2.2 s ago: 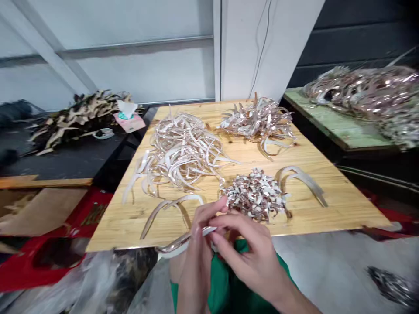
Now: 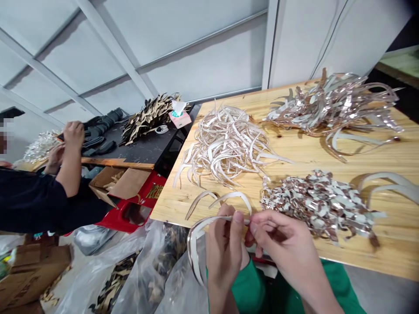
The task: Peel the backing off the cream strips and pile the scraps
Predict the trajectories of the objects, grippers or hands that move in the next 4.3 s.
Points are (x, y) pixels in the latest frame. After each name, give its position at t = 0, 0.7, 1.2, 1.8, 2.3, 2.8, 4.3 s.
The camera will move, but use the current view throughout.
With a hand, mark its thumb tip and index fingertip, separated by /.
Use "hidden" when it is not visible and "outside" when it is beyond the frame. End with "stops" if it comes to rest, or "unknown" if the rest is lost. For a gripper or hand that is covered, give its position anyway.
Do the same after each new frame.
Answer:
cream strip with metallic edge: (194, 234) (215, 201) (225, 198) (230, 208) (231, 223) (214, 191) (266, 256)
short scrap of backing: hidden hidden hidden (252, 242) (263, 243) (366, 206) hidden
right hand: (246, 224)/(248, 230) (248, 233)/(251, 242) (249, 244)/(250, 254) (255, 242)/(256, 247) (276, 243)/(272, 249) (371, 225)/(364, 217) unknown

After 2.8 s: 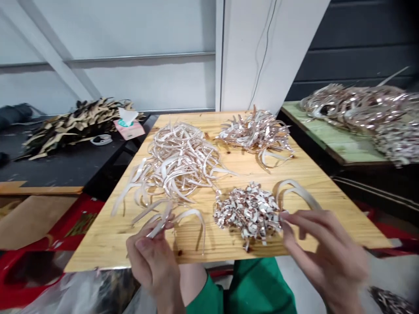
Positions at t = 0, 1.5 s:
cream strip with metallic edge: (164, 218) (211, 286)
left hand: (146, 236)/(158, 230) (227, 263)/(239, 259)

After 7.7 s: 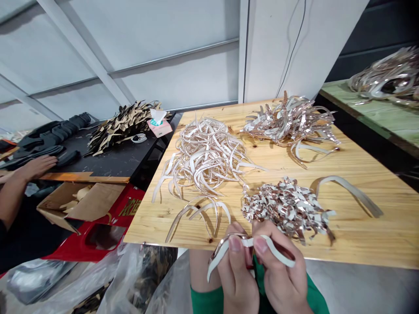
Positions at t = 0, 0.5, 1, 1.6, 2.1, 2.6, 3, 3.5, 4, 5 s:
cream strip with metallic edge: (219, 250) (226, 239) (231, 230) (224, 239) (217, 252) (193, 271) (168, 287) (188, 223) (194, 204) (203, 194)
cream strip with metallic edge: (347, 185) (347, 185) (347, 185) (347, 185) (347, 185) (347, 185) (347, 185) (347, 185) (347, 185) (367, 176)
long white and foil backing ribbon: (274, 249) (284, 226) (297, 244) (311, 227) (326, 222) (303, 251) (242, 248) (308, 208) (301, 191) hidden
left hand: (233, 237)/(243, 237) (230, 231)/(242, 257) (254, 247)/(252, 237) (251, 232)/(269, 259) (245, 236)/(260, 253) unknown
right hand: (254, 236)/(254, 262) (276, 221)/(286, 249) (286, 238)/(290, 269) (314, 214)/(321, 249) (346, 215)/(351, 250) (287, 245)/(278, 245) (242, 257)/(243, 254) (302, 203)/(303, 220) (307, 186)/(308, 198) (399, 191)/(390, 187)

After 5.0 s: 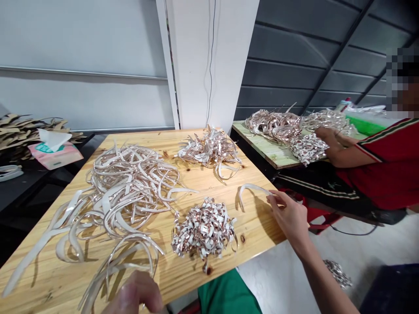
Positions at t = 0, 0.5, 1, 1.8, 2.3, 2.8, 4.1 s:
cream strip with metallic edge: (257, 188) (256, 187) (254, 172) (213, 259) outside outside outside
cream strip with metallic edge: (254, 188) (248, 192) (247, 201) (260, 206) (268, 210) stops
right hand: (270, 196)/(268, 193) (270, 193)/(270, 189) (272, 201)/(268, 195) (258, 207)/(253, 205) (233, 253)/(226, 268) (184, 285)/(181, 305) (167, 276)/(156, 289)

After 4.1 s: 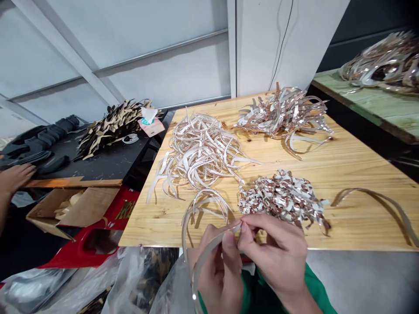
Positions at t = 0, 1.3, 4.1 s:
cream strip with metallic edge: (198, 266) (224, 242) (217, 245)
long white and foil backing ribbon: hidden (246, 265) (265, 239)
right hand: (246, 223)/(238, 230) (250, 260)/(257, 288) (268, 229)/(272, 261)

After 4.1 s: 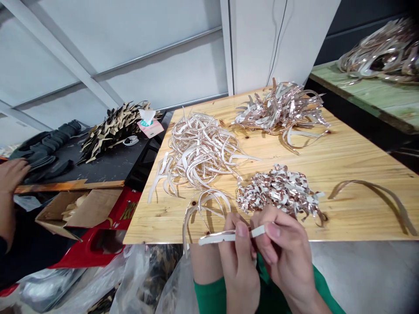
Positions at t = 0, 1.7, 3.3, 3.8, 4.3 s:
cream strip with metallic edge: (213, 238) (200, 253) (223, 216) (215, 231) (192, 248)
long white and foil backing ribbon: (259, 231) (258, 252) (292, 237) (292, 225) (315, 237)
left hand: (239, 226)/(245, 233) (228, 232)/(230, 245) (235, 231)/(250, 236) (242, 231)/(251, 241) unknown
right hand: (261, 221)/(266, 251) (230, 240)/(245, 258) (272, 229)/(276, 262) (295, 211)/(302, 242) (306, 220)/(293, 231)

